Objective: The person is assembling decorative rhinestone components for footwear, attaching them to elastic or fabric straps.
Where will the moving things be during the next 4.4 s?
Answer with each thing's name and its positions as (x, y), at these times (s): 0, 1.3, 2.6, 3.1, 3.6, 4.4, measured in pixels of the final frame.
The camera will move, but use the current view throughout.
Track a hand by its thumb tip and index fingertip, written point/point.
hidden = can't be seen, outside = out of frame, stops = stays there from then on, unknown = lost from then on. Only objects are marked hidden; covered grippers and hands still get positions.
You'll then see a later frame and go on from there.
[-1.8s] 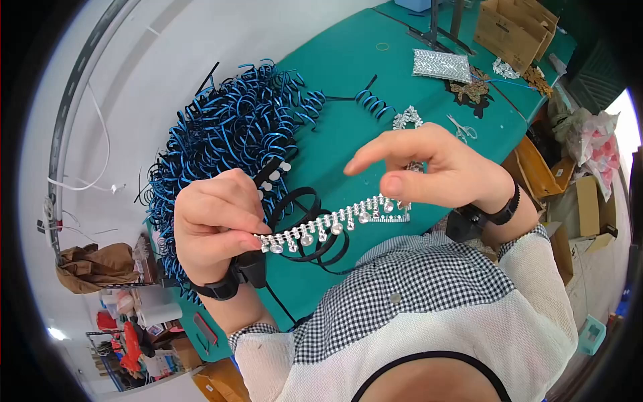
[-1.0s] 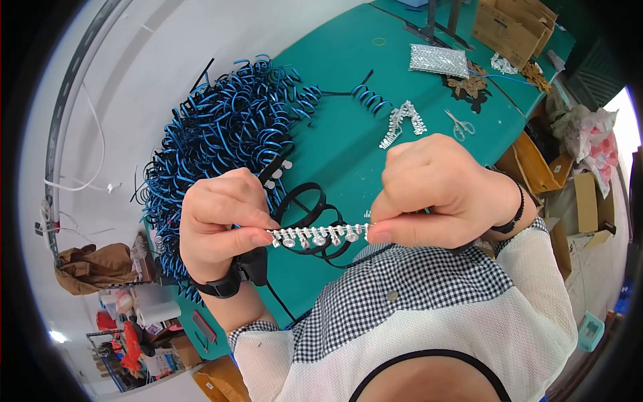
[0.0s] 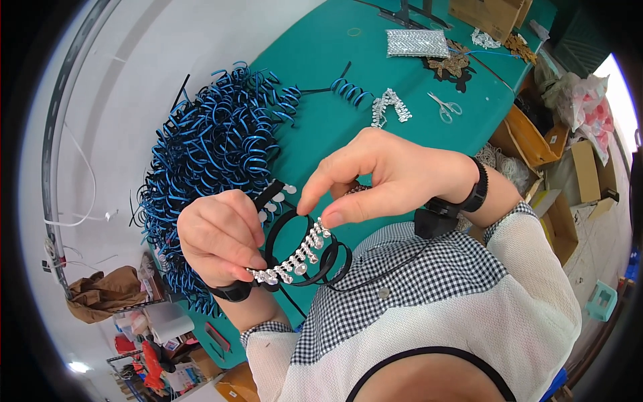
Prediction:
silver rhinestone fringe chain: (299, 257) (293, 199) (295, 232) (302, 223) (309, 224) (317, 233)
black spiral strap: (286, 223) (323, 209) (279, 202) (292, 203) (299, 204) (304, 209)
left hand: (256, 292)/(257, 262) (311, 209)/(308, 171) (255, 233)/(253, 210) (260, 251)/(256, 231) (267, 249)/(261, 233) (281, 253)/(268, 223)
right hand: (333, 223)/(315, 213) (316, 193)/(314, 190) (368, 244)/(374, 240) (368, 195)/(364, 190) (373, 201)/(368, 195) (388, 225)/(384, 220)

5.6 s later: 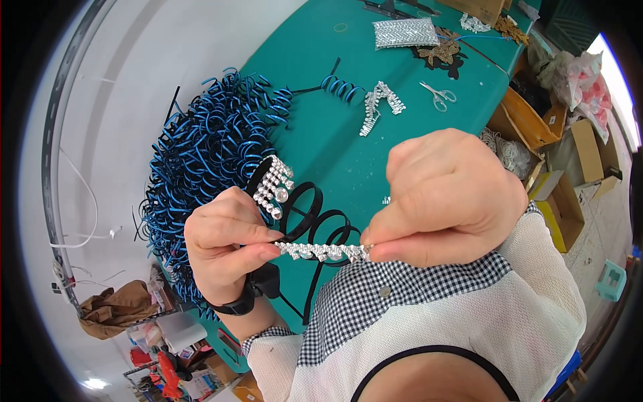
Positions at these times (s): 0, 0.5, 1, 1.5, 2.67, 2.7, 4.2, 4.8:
silver rhinestone fringe chain: (313, 251) (311, 238) (309, 248) (308, 259) (287, 203) (288, 204) (274, 223) (282, 231)
black spiral strap: (306, 208) (308, 210) (309, 213) (314, 219) (312, 216) (312, 217) (259, 207) (273, 210)
left hand: (282, 258)/(272, 237) (278, 274)/(267, 247) (273, 287)/(262, 254) (277, 286)/(265, 259) (298, 218)/(293, 185) (300, 213)/(293, 182) (245, 241)/(241, 227) (264, 246)/(261, 226)
right hand: (383, 259)/(376, 248) (373, 205)/(365, 199) (372, 225)/(362, 219) (354, 220)/(340, 209) (307, 196)/(307, 191) (305, 200)/(306, 194) (329, 203)/(320, 190) (323, 221)/(330, 214)

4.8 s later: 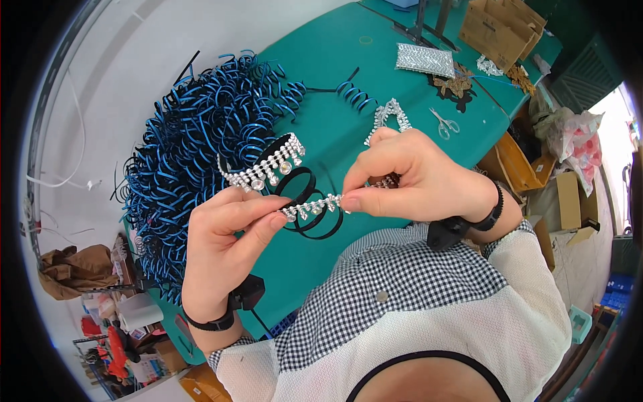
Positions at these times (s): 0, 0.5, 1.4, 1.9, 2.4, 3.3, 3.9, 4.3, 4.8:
silver rhinestone fringe chain: (306, 209) (310, 225) (322, 234) (308, 226) (294, 207) (281, 207) (287, 187) (264, 191) (294, 186)
black spiral strap: (299, 186) (319, 198) (325, 194) (315, 186) (289, 175) (281, 163) (287, 129) (243, 136) (246, 145)
left hand: (281, 222)/(282, 200) (287, 251)/(285, 225) (290, 236)/(289, 220) (283, 231)/(280, 214) (261, 226)/(248, 203) (250, 223)/(244, 196) (243, 201)/(232, 186) (212, 200)/(197, 199) (247, 199)/(236, 191)
right hand: (353, 206)/(359, 201) (358, 206)/(359, 198) (382, 248)/(383, 237) (386, 226)/(386, 215) (364, 181)/(379, 172) (308, 231)/(314, 178) (305, 158)/(289, 196) (334, 177)/(320, 214) (352, 187)/(343, 190)

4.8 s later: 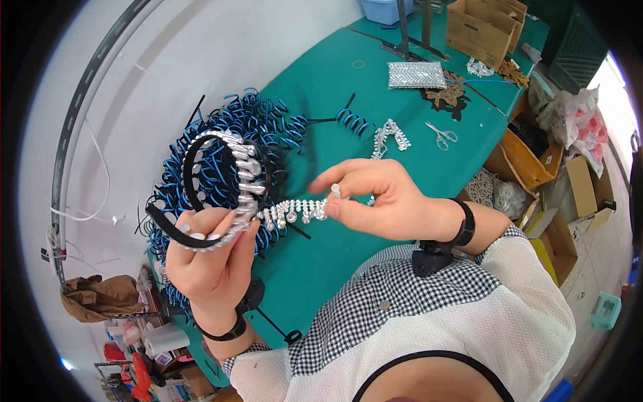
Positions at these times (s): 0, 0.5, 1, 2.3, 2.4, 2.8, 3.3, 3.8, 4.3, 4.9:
silver rhinestone fringe chain: (286, 209) (276, 225) (285, 235) (296, 229) (297, 233) (301, 236) (289, 214) (288, 176) (306, 195) (308, 192)
black spiral strap: (246, 181) (264, 195) (269, 206) (299, 204) (301, 207) (294, 219) (298, 193) (316, 213) (297, 178) (282, 157)
left hand: (252, 221)/(241, 215) (244, 232)/(235, 216) (251, 237)/(247, 220) (269, 248)/(267, 234) (269, 250)/(264, 241) (273, 257)/(267, 243) (263, 214)/(263, 197) (306, 204)/(299, 188) (293, 202)/(288, 190) (299, 201)/(291, 181)
right hand: (334, 205)/(328, 209) (343, 203)/(315, 200) (321, 232)/(325, 246) (340, 213)/(337, 205) (339, 212)/(338, 204) (331, 210)/(321, 199) (326, 206)/(319, 201) (320, 199)/(315, 192) (335, 205)/(324, 183) (328, 198)/(312, 181)

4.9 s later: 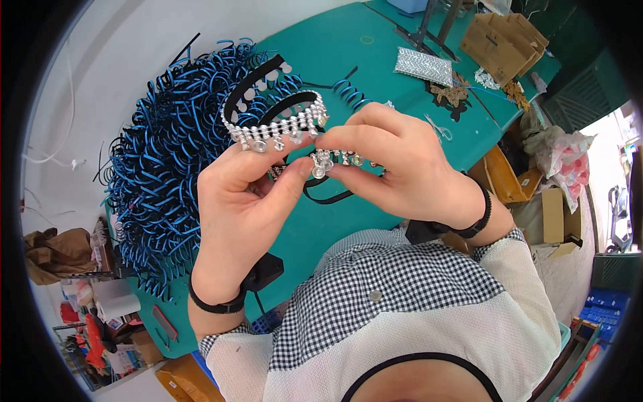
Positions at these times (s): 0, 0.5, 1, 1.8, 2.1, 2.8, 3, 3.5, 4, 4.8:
silver rhinestone fringe chain: (320, 161) (312, 135) (306, 128) (315, 141) (316, 138) (335, 131) (327, 121) (336, 127) (345, 157) (313, 125)
black spiral strap: (296, 109) (308, 109) (299, 106) (296, 100) (294, 100) (315, 93) (326, 103) (330, 98) (327, 110) (268, 76)
left hand: (306, 169)/(300, 142) (319, 174)/(324, 153) (316, 169)/(319, 148) (314, 170)/(310, 155) (314, 168)/(308, 156) (324, 167)/(322, 150) (319, 166)/(321, 147) (329, 170)/(327, 154) (332, 173)/(330, 155) (273, 134)/(261, 122)
right hand: (342, 173)/(332, 148) (353, 182)/(336, 157) (352, 173)/(337, 159) (347, 163)/(350, 153) (349, 173)/(348, 157) (360, 184)/(356, 159) (357, 175)/(349, 148) (362, 157)/(364, 160) (381, 150)/(371, 173) (383, 161)/(357, 122)

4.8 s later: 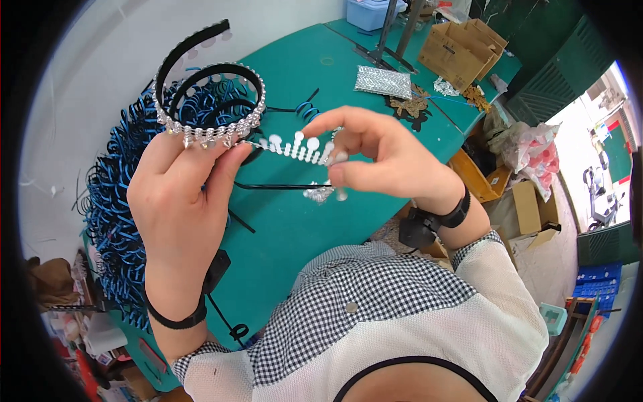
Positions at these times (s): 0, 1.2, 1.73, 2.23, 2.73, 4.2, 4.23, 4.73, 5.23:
silver rhinestone fringe chain: (271, 147) (201, 134) (228, 140) (280, 191) (300, 217) (284, 205) (281, 202) (276, 167) (280, 203)
black spiral strap: (229, 105) (165, 37) (195, 70) (266, 155) (294, 171) (304, 228) (304, 225) (300, 218) (304, 215)
left hand: (236, 158)/(225, 147) (178, 113)/(164, 99) (197, 144)/(179, 124) (245, 209)/(245, 184) (263, 234)/(257, 199) (247, 209)/(256, 193) (245, 202)/(255, 184) (267, 199)/(273, 197) (258, 195)/(275, 206)
right hand: (338, 174)/(312, 141) (258, 179)/(260, 159) (294, 165)/(278, 137) (363, 181)/(359, 172) (393, 222)/(398, 205) (325, 196)/(312, 196) (323, 194)/(312, 195) (302, 193)/(299, 190) (310, 193)/(308, 188)

